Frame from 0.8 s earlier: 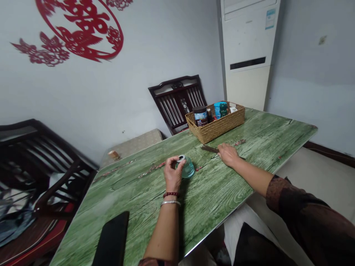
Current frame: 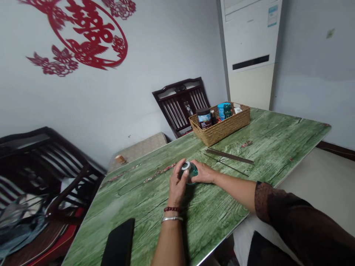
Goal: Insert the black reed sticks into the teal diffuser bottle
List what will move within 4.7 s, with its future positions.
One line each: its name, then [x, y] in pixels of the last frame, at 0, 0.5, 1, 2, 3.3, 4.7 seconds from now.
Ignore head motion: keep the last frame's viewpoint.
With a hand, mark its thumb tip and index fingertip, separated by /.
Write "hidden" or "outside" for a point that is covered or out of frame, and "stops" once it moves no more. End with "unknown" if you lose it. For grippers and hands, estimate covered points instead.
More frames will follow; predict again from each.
teal glass diffuser bottle: [191, 173] [190, 173] [189, 176] [187, 179] [187, 179] [184, 176]
left hand: [187, 169]/[186, 160] [186, 168]/[181, 159] [189, 173]/[181, 162] [159, 179]/[160, 185] [170, 189]/[165, 195] [163, 171]/[168, 161]
right hand: [188, 183]/[187, 165] [188, 185]/[187, 168] [188, 187]/[187, 170] [187, 164]/[195, 159] [201, 175]/[212, 177] [183, 188]/[183, 168]

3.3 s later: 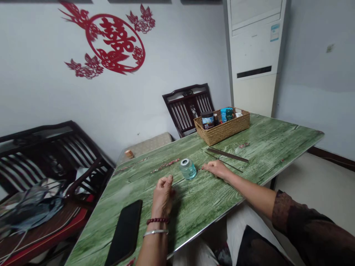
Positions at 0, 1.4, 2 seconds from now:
left hand: [174, 174]/[169, 181] [169, 161]/[173, 154] [169, 161]/[171, 154]
right hand: [200, 167]/[210, 170] [184, 178]/[185, 162] [184, 179]/[185, 162]

